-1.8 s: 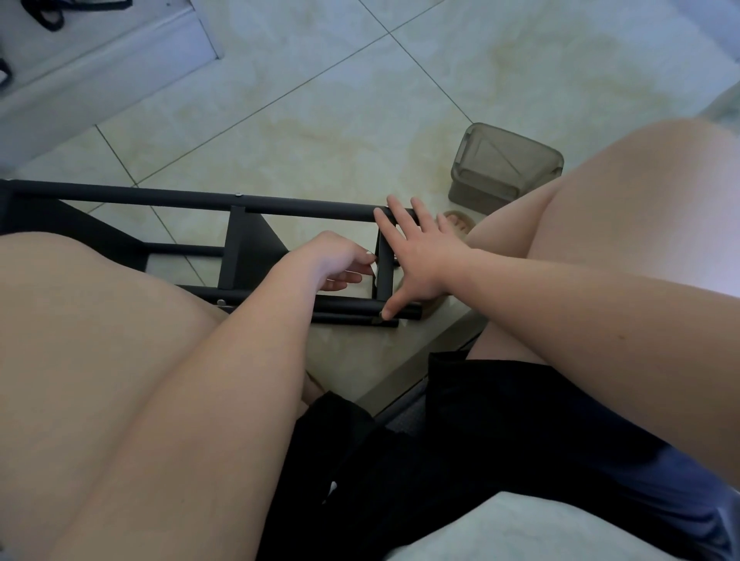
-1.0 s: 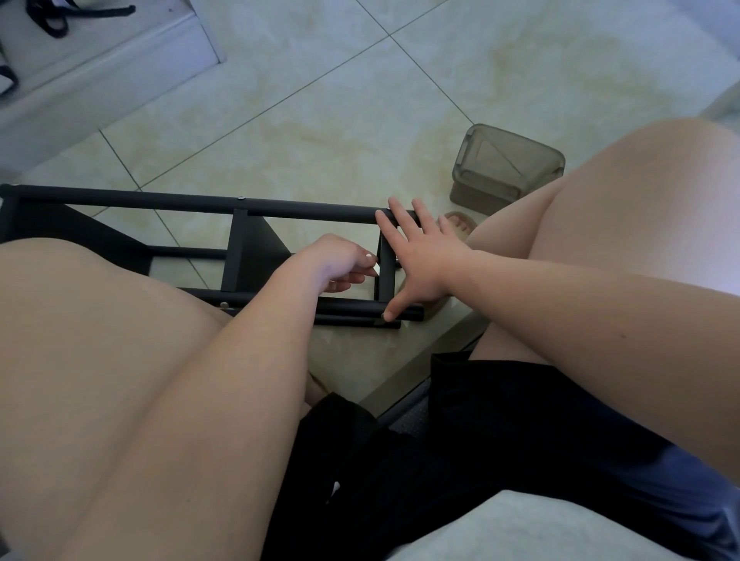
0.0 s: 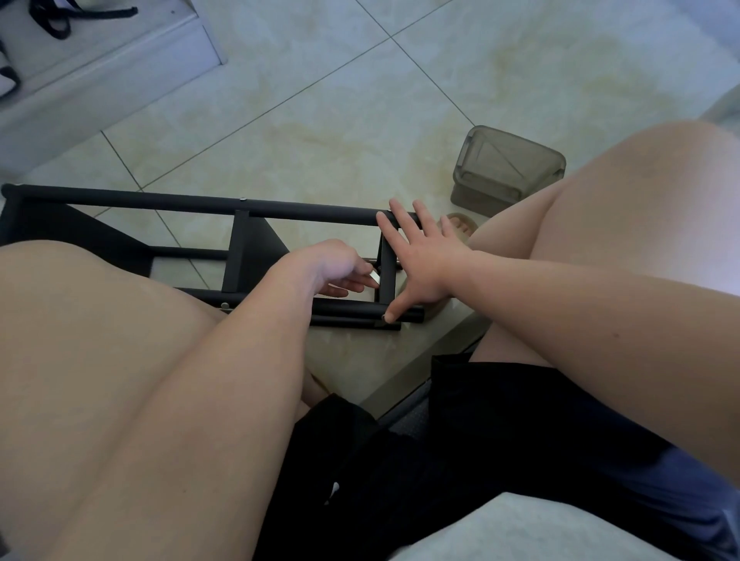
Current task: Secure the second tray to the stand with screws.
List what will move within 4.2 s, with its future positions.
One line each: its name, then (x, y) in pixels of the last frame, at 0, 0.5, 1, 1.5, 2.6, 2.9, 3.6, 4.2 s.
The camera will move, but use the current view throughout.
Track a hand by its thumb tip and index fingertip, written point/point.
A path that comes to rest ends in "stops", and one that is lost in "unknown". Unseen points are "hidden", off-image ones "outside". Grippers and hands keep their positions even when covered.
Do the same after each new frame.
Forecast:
left hand: (366, 267)/(371, 273) (365, 268)/(369, 275) (364, 272)/(366, 281) (358, 281)/(362, 292) (345, 281)/(354, 289) (373, 267)/(372, 268) (367, 252)/(368, 256) (370, 254)/(372, 260)

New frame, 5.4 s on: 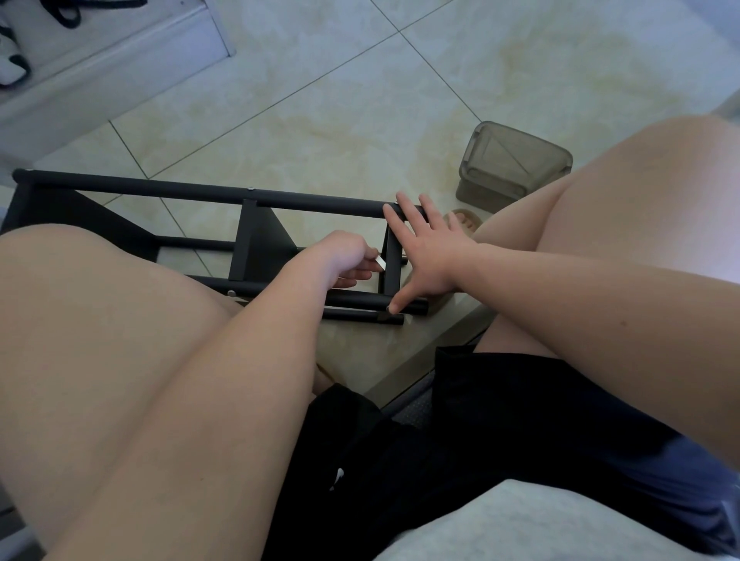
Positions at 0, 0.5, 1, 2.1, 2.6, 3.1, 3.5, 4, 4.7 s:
small silver wrench: (379, 261) (379, 268) (375, 273) (373, 283) (380, 267) (380, 256) stops
left hand: (373, 251)/(377, 257) (372, 256)/(378, 264) (369, 264)/(370, 276) (365, 280)/(365, 288) (378, 260)/(376, 266) (384, 258)/(377, 256) (375, 244)/(379, 247) (377, 251)/(382, 255) (376, 252)/(379, 258)

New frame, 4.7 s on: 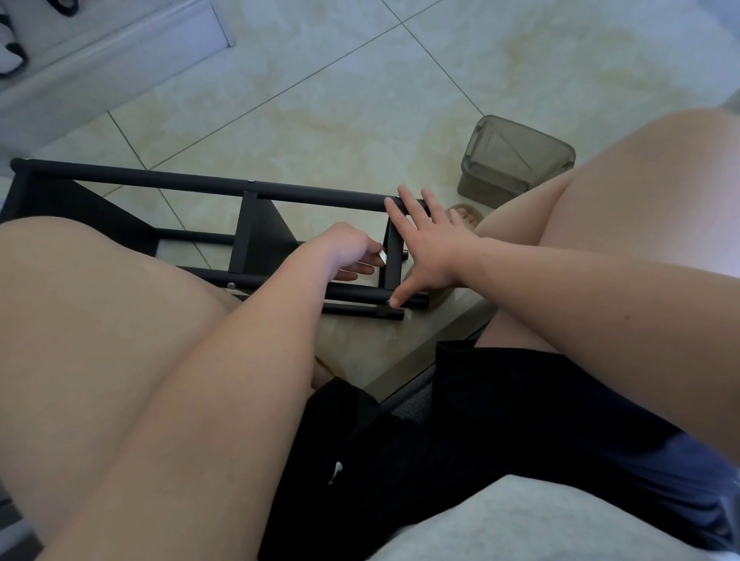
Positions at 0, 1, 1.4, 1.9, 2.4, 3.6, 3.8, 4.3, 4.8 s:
small silver wrench: (382, 254) (377, 264) (376, 271) (375, 278) (374, 269) (381, 248) stops
left hand: (377, 246)/(380, 252) (369, 254)/(376, 263) (367, 264)/(369, 271) (365, 276)/(370, 280) (364, 261)/(366, 266) (377, 238)/(380, 240) (376, 237)/(382, 243) stops

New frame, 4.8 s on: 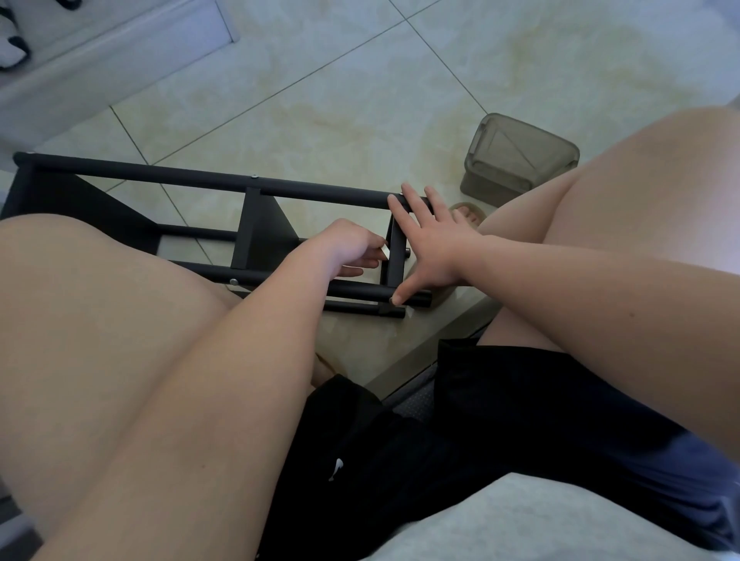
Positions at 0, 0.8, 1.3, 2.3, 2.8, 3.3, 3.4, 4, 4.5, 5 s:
black metal stand with trays: (250, 235) (249, 235) (249, 235) (249, 237) (247, 222) (228, 174) (222, 163) (213, 109) (230, 125) (245, 114)
small silver wrench: (385, 251) (381, 259) (379, 264) (377, 273) (345, 179) (309, 100) (305, 87) (275, 17) (303, 56) (323, 125)
left hand: (379, 240)/(384, 245) (375, 249)/(381, 257) (371, 254)/(376, 264) (367, 269)/(369, 278) (317, 183)/(327, 185) (287, 102)/(289, 101) (283, 88)/(285, 89) (250, 35)/(255, 23) (283, 53)/(283, 59) (309, 122)/(311, 130)
right hand: (388, 305)/(392, 195) (389, 305)/(393, 196) (388, 305)/(393, 196) (388, 305)/(392, 196) (389, 268)/(380, 162) (376, 186)/(340, 86) (373, 166)/(330, 66) (356, 125)/(317, 14) (356, 65)/(349, 55) (371, 140)/(373, 122)

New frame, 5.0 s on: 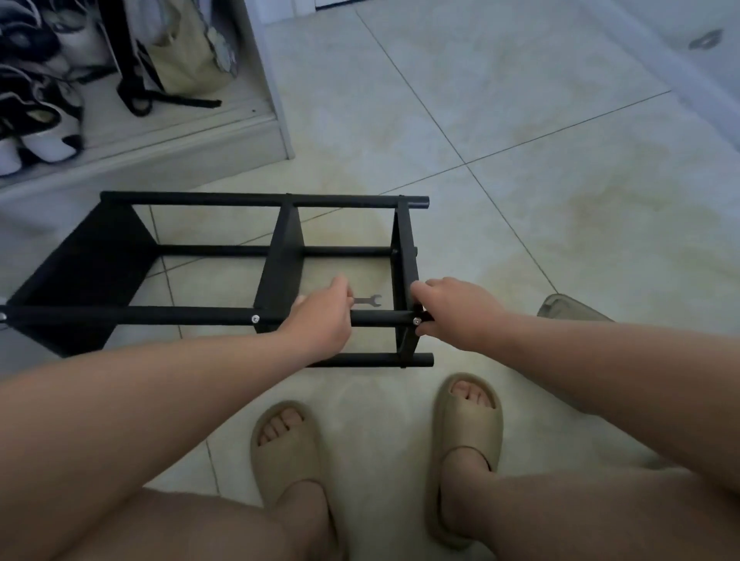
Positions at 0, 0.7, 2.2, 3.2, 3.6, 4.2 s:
small silver wrench: (362, 301) (361, 339) (397, 318) (397, 318) (396, 325) (390, 333)
left hand: (345, 294)/(346, 305) (344, 334)/(350, 337) (395, 311)/(397, 315) (396, 311)/(396, 314) (394, 318)/(394, 324) (381, 330)/(385, 333)
right hand: (417, 326)/(422, 307) (407, 371)/(408, 325) (397, 362)/(394, 283) stops

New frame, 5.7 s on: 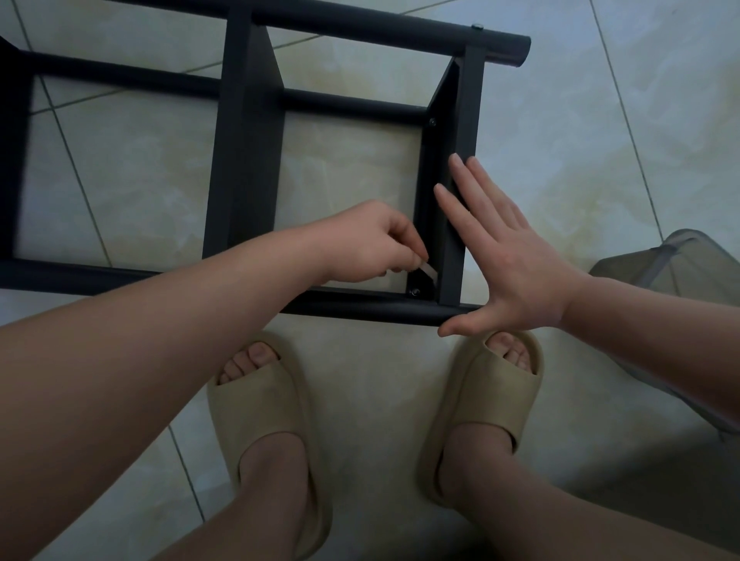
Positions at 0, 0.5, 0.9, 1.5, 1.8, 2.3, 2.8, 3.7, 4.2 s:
small silver wrench: (425, 268) (432, 248) (435, 231) (433, 248) (431, 260) (427, 260) (422, 270) (415, 280) (425, 259)
left hand: (418, 262)/(428, 259) (433, 231)/(426, 232) (436, 220)/(434, 221) (428, 235)/(430, 243) (426, 248)/(430, 257) (421, 248)/(427, 258) (406, 261)/(416, 273) (395, 283)/(407, 284) (426, 248)/(423, 245)

